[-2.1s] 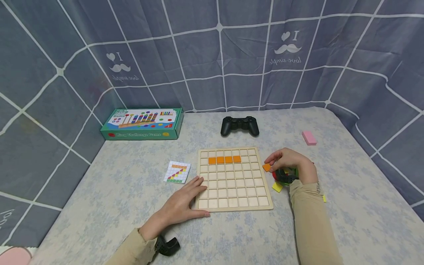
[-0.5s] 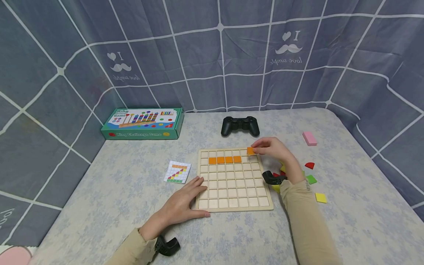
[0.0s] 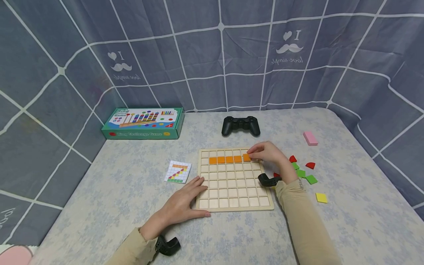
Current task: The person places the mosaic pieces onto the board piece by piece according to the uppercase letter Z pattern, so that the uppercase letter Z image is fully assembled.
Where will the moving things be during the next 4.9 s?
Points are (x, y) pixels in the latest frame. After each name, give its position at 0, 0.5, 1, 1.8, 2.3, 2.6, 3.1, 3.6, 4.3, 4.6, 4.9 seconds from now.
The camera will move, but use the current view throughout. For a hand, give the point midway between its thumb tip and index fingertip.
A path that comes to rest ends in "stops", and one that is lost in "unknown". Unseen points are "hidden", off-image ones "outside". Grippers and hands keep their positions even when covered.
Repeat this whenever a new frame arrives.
right hand: (247, 154) (252, 148) (278, 136) (291, 147) (285, 155) (284, 156) (284, 159) (283, 160) (283, 161) (284, 157) (279, 152)

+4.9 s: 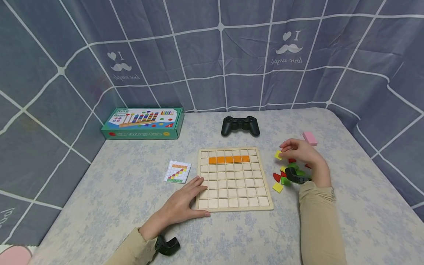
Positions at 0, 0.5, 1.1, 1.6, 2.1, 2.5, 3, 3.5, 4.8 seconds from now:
yellow square tile: (279, 155) (261, 155) (249, 162) (247, 166) stops
right hand: (278, 152) (262, 151) (249, 157) (246, 161) (254, 151) (268, 145) (284, 144) (289, 147) (288, 154)

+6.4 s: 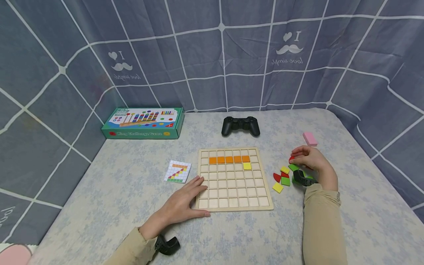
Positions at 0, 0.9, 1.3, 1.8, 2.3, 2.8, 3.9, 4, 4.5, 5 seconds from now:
red quarter-circle tile: (292, 158) (276, 149) (254, 154) (241, 164) (239, 167) stops
right hand: (289, 157) (275, 147) (253, 150) (239, 160) (237, 164) (252, 147) (296, 154) (294, 155) (288, 162) (285, 166)

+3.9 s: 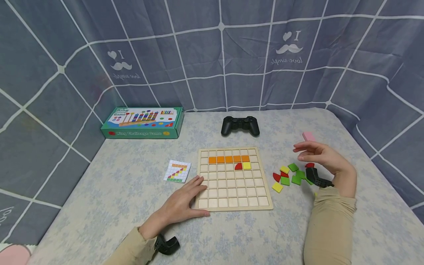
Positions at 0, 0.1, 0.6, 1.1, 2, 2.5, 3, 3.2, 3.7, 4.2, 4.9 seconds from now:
yellow square tile: (284, 169) (284, 169) (284, 169) (284, 169) (284, 167) (281, 163) (262, 158) (251, 162) (241, 171) stops
right hand: (295, 153) (293, 155) (288, 162) (285, 166) (282, 166) (280, 163) (261, 158) (252, 161) (240, 167) (238, 170) (261, 149)

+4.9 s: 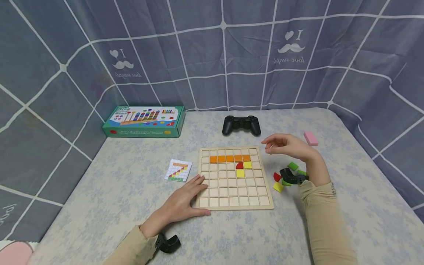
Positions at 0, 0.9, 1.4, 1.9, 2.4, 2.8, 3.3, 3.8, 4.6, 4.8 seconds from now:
red quarter-circle tile: (284, 174) (284, 174) (284, 174) (283, 174) (284, 174) (283, 174) (285, 171) (269, 158) (234, 170) (232, 173)
right hand: (263, 149) (275, 168) (279, 171) (281, 173) (281, 173) (281, 173) (282, 173) (266, 158) (231, 167) (230, 169)

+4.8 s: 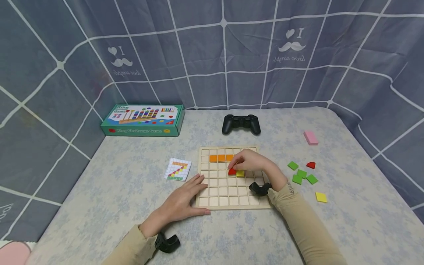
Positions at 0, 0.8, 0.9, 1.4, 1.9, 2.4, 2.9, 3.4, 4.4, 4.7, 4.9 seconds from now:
yellow square tile: (278, 187) (278, 187) (278, 187) (278, 187) (278, 187) (278, 187) (278, 187) (277, 185) (276, 178) (263, 172) (255, 171)
right hand: (230, 168) (244, 153) (251, 150) (271, 155) (273, 172) (274, 182) (275, 185) (274, 185) (275, 178) (263, 170) (254, 170)

